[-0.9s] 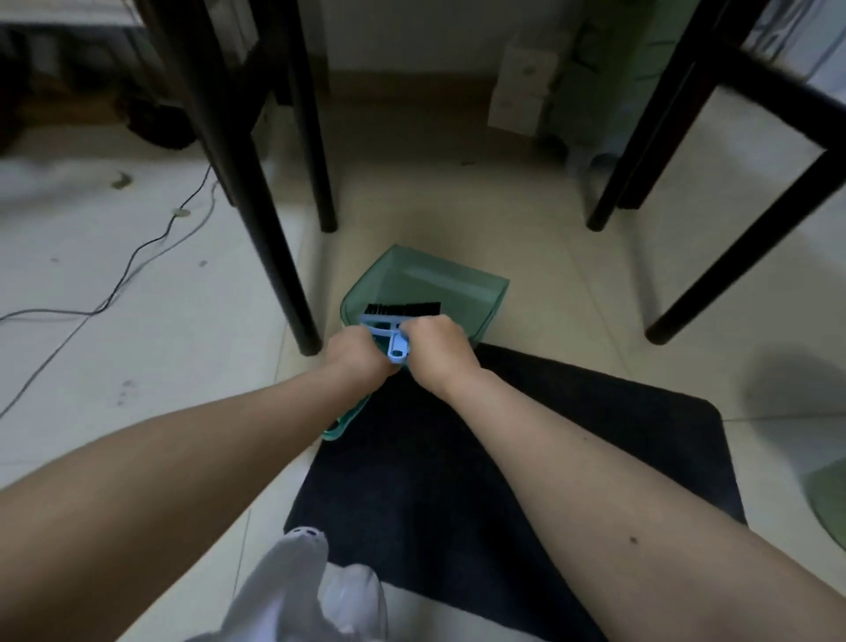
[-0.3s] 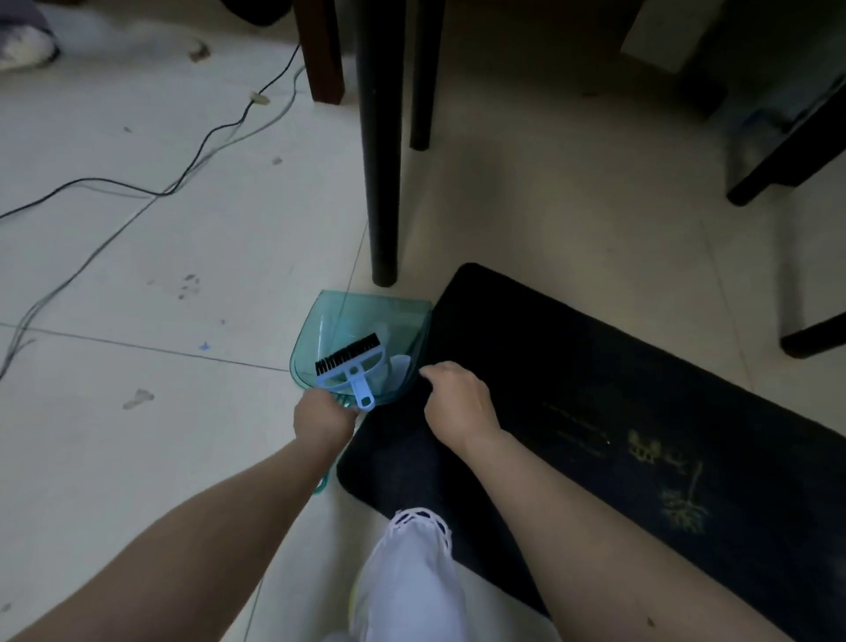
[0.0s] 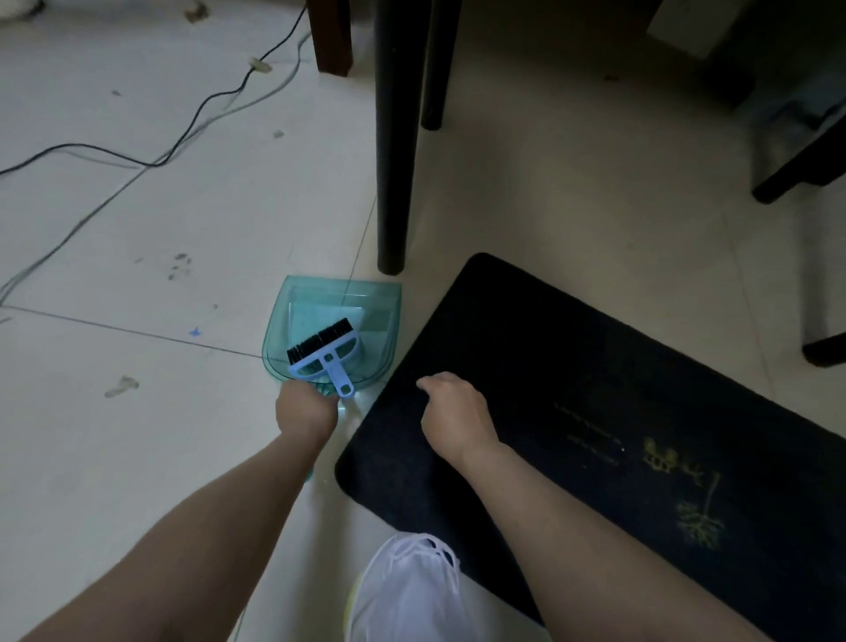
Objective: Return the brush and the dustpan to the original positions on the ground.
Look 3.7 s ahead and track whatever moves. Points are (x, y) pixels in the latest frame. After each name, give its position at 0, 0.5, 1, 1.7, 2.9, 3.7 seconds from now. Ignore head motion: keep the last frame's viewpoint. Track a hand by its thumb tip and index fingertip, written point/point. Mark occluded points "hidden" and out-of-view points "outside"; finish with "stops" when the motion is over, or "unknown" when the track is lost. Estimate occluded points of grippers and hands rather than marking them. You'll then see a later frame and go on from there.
translucent green dustpan: (333, 328) (337, 329) (372, 349) stops
small blue hand brush: (326, 353) (332, 350) (356, 358) stops
black floor mat with yellow print: (621, 457) (621, 457) (621, 457) (623, 478) (588, 422) (587, 423)
left hand: (332, 394)/(324, 402) (331, 395)/(315, 388) (455, 316)/(459, 294) (589, 505)/(562, 461) (576, 486)/(527, 413) (566, 489)/(523, 417)
right hand: (445, 405)/(425, 394) (440, 404)/(422, 393) (551, 431)/(533, 418) (731, 605)/(750, 594) (678, 496)/(715, 484) (681, 500)/(718, 487)

